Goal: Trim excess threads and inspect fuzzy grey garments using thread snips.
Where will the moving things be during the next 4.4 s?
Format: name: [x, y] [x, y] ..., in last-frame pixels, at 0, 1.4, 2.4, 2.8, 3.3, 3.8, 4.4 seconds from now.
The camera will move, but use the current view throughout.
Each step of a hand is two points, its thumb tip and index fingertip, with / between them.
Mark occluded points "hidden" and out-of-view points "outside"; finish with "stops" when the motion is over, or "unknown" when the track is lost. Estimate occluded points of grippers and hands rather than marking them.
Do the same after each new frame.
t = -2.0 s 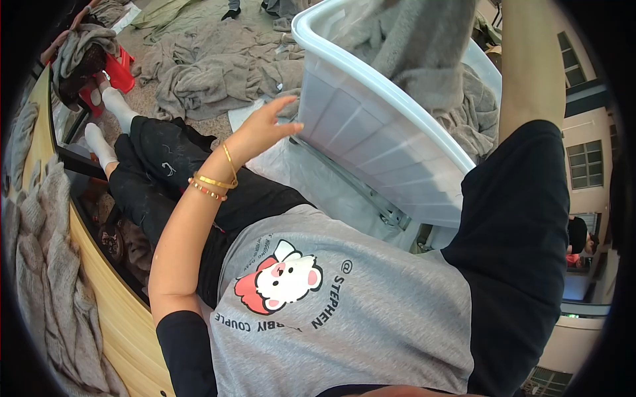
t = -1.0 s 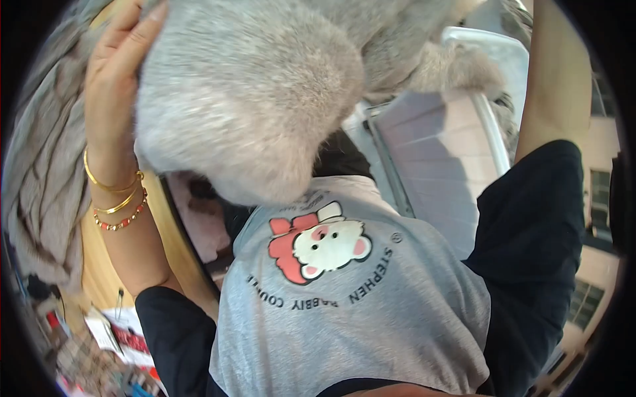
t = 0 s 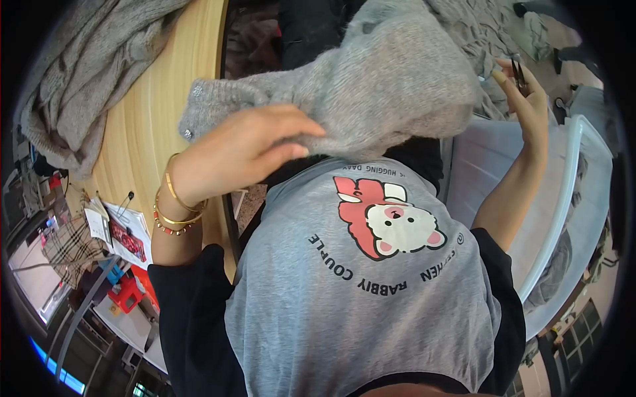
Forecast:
fuzzy grey cardigan with jeweled buttons: [378, 94] [364, 52] [353, 62] [351, 66] [354, 67] [354, 62] [336, 57]
dark metal thread snips: [518, 74] [399, 35] [461, 26] [460, 28] [455, 26] [452, 27] [348, 25]
left hand: [298, 160]/[312, 140] [324, 13]/[322, 13] [298, 11]/[324, 1] [302, 12]/[317, 3] [326, 47]/[342, 19] [296, 9]/outside outside
right hand: [497, 74]/[499, 63] [361, 42]/[356, 8] [448, 23]/[438, 23] [449, 24]/[441, 26] [442, 23]/[431, 16] [432, 22]/[426, 18] [334, 35]/[324, 12]

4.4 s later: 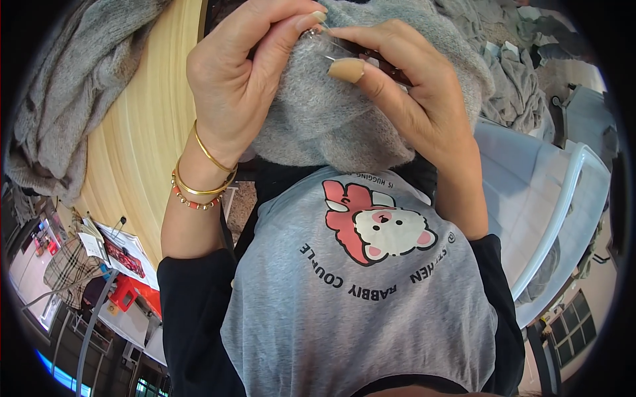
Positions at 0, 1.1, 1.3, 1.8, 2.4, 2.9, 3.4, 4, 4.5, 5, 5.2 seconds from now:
fuzzy grey cardigan with jeweled buttons: [348, 99] [350, 100] [349, 101] [351, 87] [362, 83] [379, 81] [374, 75] hidden hidden hidden hidden
dark metal thread snips: [366, 58] [358, 52] [358, 54] [399, 38] [411, 38] [396, 150] [418, 154] [438, 160] [417, 151] [556, 202] [580, 216]
left hand: [305, 17]/[309, 6] [306, 17]/[313, 9] [302, 14]/[316, 7] outside [297, 55]/[323, 11] [304, 21]/[318, 26] [374, 23]/outside unknown
right hand: [347, 72]/[335, 34] [344, 60]/[332, 35] [344, 61]/[333, 41] [367, 45]/[362, 45] [387, 39]/[376, 43] [373, 176]/[365, 166] [407, 194]/[397, 177] [421, 187]/[410, 173] [405, 179]/[393, 165] [514, 167]/[500, 151] [577, 209]/[576, 195]

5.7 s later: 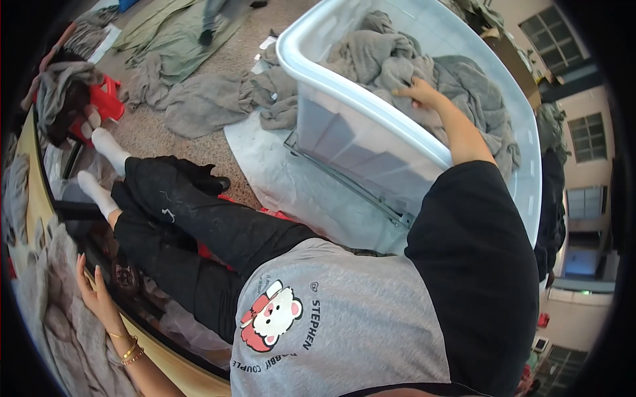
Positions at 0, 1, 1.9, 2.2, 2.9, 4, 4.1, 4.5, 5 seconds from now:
fuzzy grey cardigan with jeweled buttons: [397, 71] [420, 155] [161, 260] [147, 269] [175, 233] [140, 205] [128, 226] [140, 280] [140, 293]
dark metal thread snips: hidden hidden hidden [230, 132] [248, 181] [279, 127] [262, 133] [173, 237] [156, 248]
left hand: [94, 268]/[82, 255] [399, 200]/[368, 122] [82, 303]/[75, 288] [120, 317]/[120, 310] [187, 156]/[182, 152] [131, 184]/[137, 171] [96, 227]/[104, 220] [116, 291]/[112, 281] [131, 280]/[131, 272]

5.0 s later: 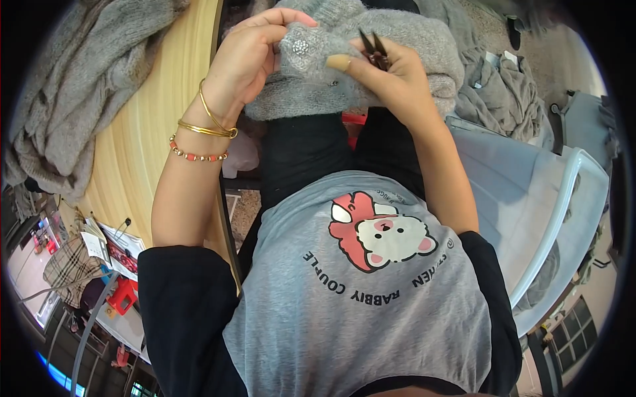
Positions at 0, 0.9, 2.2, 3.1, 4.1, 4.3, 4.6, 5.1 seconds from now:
fuzzy grey cardigan with jeweled buttons: [343, 65] [340, 59] [358, 51] [364, 51] [372, 49] [371, 49] [376, 50] [339, 69]
dark metal thread snips: [377, 54] [406, 50] [392, 55] [371, 85] [375, 81] [368, 81] [368, 81] [389, 56]
left hand: [293, 25]/[308, 22] [313, 46]/[300, 42] [302, 46]/[302, 50] [319, 52]/[327, 56] [323, 50]/[328, 48] [323, 54]/[329, 52] [322, 53]/[328, 47] [279, 23]/[282, 22]
right hand: [339, 69]/[339, 49] [363, 57]/[363, 52] [363, 60]/[360, 38] [363, 97]/[350, 65] [373, 92]/[358, 64] [370, 91]/[354, 64] [365, 87]/[348, 63] [371, 64]/[380, 44]

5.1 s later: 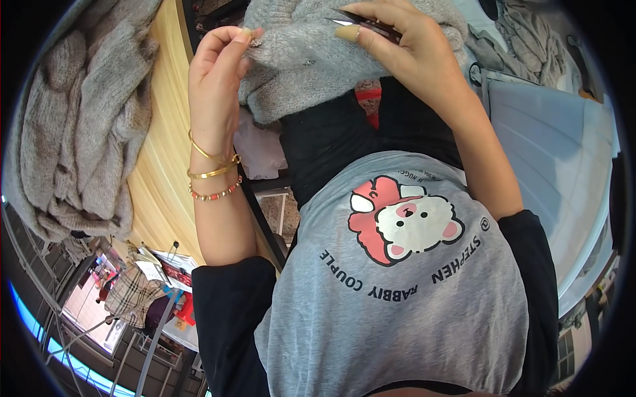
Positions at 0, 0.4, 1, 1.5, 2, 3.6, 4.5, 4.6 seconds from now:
fuzzy grey cardigan with jeweled buttons: [323, 55] [327, 61] [319, 44] [304, 27] [326, 22] [311, 53] [328, 51] [330, 50]
dark metal thread snips: [366, 24] [368, 40] outside outside outside [353, 45] [410, 32] [404, 14]
left hand: [244, 34]/[247, 31] [259, 41]/[255, 26] [281, 41]/[288, 31] [206, 37]/outside [280, 35]/outside [275, 44]/[290, 38] [232, 23]/[244, 20] [236, 22]/[247, 18]
right hand: [349, 40]/[352, 16] [364, 52]/[364, 35] [360, 20]/[350, 22] outside outside [357, 61]/[330, 29] [380, 40]/[375, 33] [388, 32]/[382, 32]

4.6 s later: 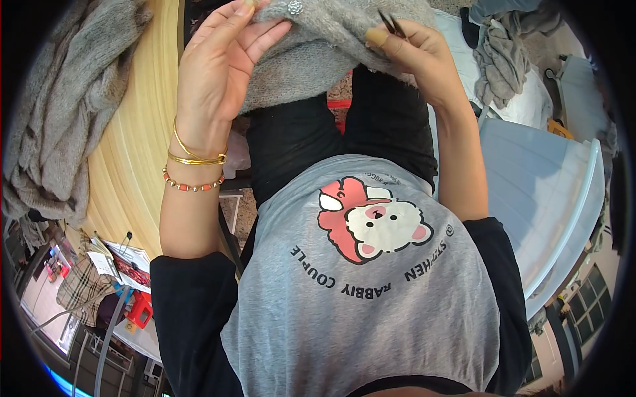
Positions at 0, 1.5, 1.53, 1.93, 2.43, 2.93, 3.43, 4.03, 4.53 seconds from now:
fuzzy grey cardigan with jeweled buttons: [318, 48] [336, 22] [335, 22] [340, 28] [341, 27] [339, 28] [340, 27] [345, 43] [324, 29]
dark metal thread snips: [394, 27] [405, 32] [403, 31] [398, 35] [394, 41] [385, 42] [385, 41] [409, 46] [412, 29]
left hand: [238, 3]/[250, 1] [354, 45]/[346, 43] [353, 44]/[346, 42] [333, 22]/[339, 25] [326, 15]/[335, 21] [334, 26]/[344, 30] [333, 29]/[342, 33] outside [371, 76]/[366, 67]
right hand: [375, 40]/[369, 40] [385, 33]/[375, 32] [383, 33]/[373, 32] [374, 32]/[368, 32] [378, 35]/[383, 6] [384, 51]/[379, 22] [388, 43]/[381, 17] [381, 53]/[384, 54] [386, 28]/[388, 36]

